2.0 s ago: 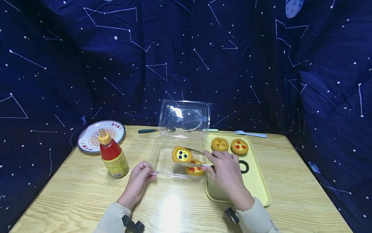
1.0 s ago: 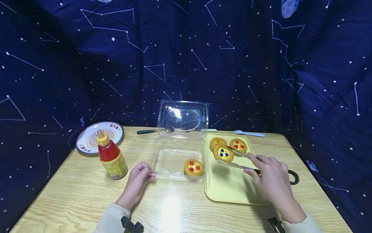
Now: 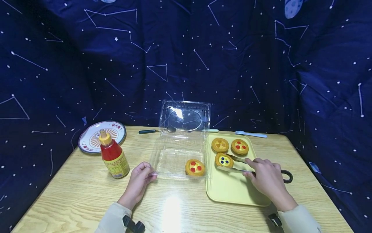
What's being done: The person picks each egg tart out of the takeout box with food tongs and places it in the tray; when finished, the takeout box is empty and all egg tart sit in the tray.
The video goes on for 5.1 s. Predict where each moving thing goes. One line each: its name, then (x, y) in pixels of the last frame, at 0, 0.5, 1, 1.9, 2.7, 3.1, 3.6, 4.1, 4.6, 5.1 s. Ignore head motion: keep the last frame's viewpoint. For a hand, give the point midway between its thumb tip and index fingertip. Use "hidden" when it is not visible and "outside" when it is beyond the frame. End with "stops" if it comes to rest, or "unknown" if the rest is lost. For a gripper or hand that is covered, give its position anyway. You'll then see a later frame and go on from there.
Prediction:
egg tart with red fruit topping: (195, 168) (195, 168) (195, 168) (195, 168) (194, 168) (188, 163) (188, 163) (188, 163) (191, 158) (205, 155)
metal food tongs with black handle: (253, 168) (253, 170) (252, 167) (223, 166) (214, 167) (210, 164) (213, 165) (210, 164) (217, 164) (233, 166)
right hand: (248, 166) (247, 166) (247, 163) (219, 165) (210, 166) (205, 162) (207, 163) (205, 164) (210, 162) (226, 163)

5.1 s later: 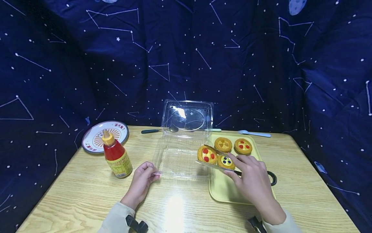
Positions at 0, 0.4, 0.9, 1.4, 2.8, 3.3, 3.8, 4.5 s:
egg tart with red fruit topping: (208, 155) (226, 159) (247, 158) (249, 162) stops
metal food tongs with black handle: (236, 166) (258, 171) (277, 173) (277, 175) (281, 165) (288, 165) (286, 167) (284, 169)
right hand: (229, 163) (250, 168) (269, 168) (269, 170) (281, 161) (286, 155) (286, 155) (284, 158)

